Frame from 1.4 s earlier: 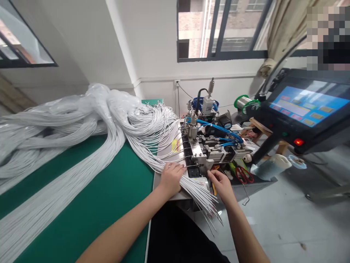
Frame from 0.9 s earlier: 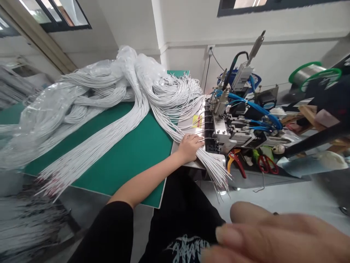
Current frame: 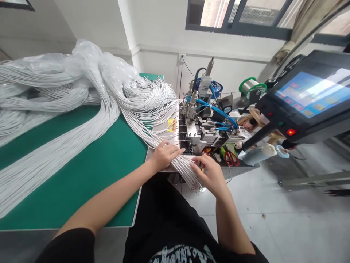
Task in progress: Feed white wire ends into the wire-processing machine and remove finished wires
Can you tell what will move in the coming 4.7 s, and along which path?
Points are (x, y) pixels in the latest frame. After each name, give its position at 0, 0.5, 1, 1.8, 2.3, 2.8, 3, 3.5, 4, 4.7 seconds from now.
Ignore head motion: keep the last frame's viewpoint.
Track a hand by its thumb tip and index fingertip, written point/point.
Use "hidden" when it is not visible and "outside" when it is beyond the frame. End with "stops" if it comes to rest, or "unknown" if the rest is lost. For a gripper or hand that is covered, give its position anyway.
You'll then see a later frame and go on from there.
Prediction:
single white wire: (189, 159) (186, 150) (189, 151) (188, 150) (183, 142) hidden hidden hidden hidden hidden
right hand: (193, 164)/(192, 162) (193, 148)/(194, 151) (195, 149)/(196, 153) (195, 150)/(197, 155) (202, 153)/(202, 159) (194, 156)/(194, 158) (195, 149)/(198, 148) (195, 149)/(196, 151) (195, 149)/(198, 154) (201, 158)/(201, 161)

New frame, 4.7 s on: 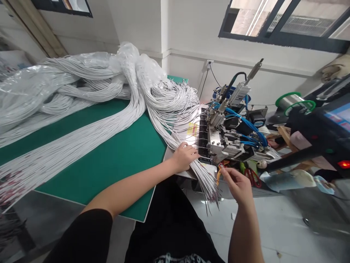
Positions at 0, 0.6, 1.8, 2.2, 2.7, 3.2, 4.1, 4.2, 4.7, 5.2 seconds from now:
bundle of white wires: (191, 163) (192, 163) (190, 171) (190, 168) (191, 168) (191, 166) (190, 165) (189, 164) (189, 162) (191, 165)
single white wire: hidden hidden (215, 167) (211, 162) (208, 158) (206, 160) hidden hidden hidden hidden
single white wire: hidden hidden hidden hidden hidden hidden (202, 150) (202, 149) (201, 151) (204, 160)
left hand: (190, 158)/(198, 157) (192, 157)/(200, 156) (200, 171)/(204, 166) (199, 167)/(203, 161) (195, 163)/(200, 157) (193, 161)/(199, 158) (192, 158)/(205, 151) (192, 157)/(204, 151) (194, 156)/(202, 147) (198, 159)/(201, 160)
right hand: (222, 171)/(221, 174) (214, 182)/(215, 183) (227, 164)/(223, 163) (221, 163)/(220, 163) (215, 159)/(217, 164) (216, 160)/(216, 166) (203, 158)/(201, 159) (202, 157)/(199, 158) (204, 152)/(206, 157) (207, 161)/(208, 165)

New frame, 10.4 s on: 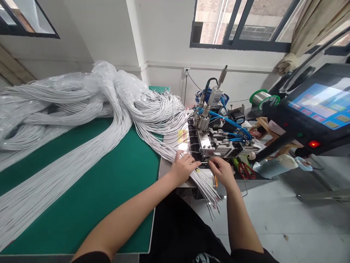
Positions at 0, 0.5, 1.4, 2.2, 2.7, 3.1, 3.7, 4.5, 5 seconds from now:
single white wire: hidden hidden (202, 179) (203, 167) (204, 163) (203, 163) (201, 163) hidden hidden
right hand: (210, 162)/(211, 167) (209, 163)/(210, 167) (206, 182)/(209, 183) (212, 165)/(209, 166) (210, 163)/(211, 167) (209, 162)/(212, 168) (217, 164)/(218, 172) (222, 197)/(225, 198) (229, 183)/(229, 186)

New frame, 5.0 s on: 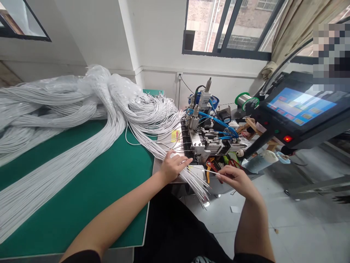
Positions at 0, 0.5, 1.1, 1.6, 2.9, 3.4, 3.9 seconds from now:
single white wire: (207, 171) (201, 166) (196, 162) (196, 160) (195, 159) hidden hidden
left hand: (182, 162)/(192, 161) (188, 167)/(191, 167) (184, 164)/(186, 165) (183, 165)/(190, 161) (181, 165)/(186, 159) (181, 165)/(183, 157) (181, 165)/(183, 159)
right hand: (217, 176)/(218, 179) (212, 161)/(210, 161) (206, 159)/(202, 159) (202, 160)/(202, 162) (201, 161)/(203, 163) (207, 161)/(209, 164) unknown

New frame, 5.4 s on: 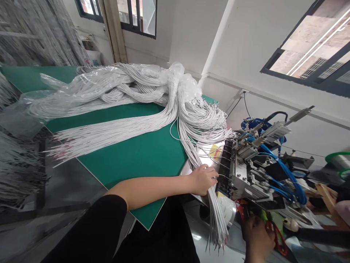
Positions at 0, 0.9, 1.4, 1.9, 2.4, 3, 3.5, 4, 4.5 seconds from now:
right hand: (252, 215)/(253, 216) (271, 225)/(265, 224) (253, 218)/(251, 219) (269, 234)/(268, 234) (269, 234)/(267, 232) (267, 231)/(266, 231) (264, 230)/(263, 219) (283, 243)/(281, 243) (296, 248)/(298, 239)

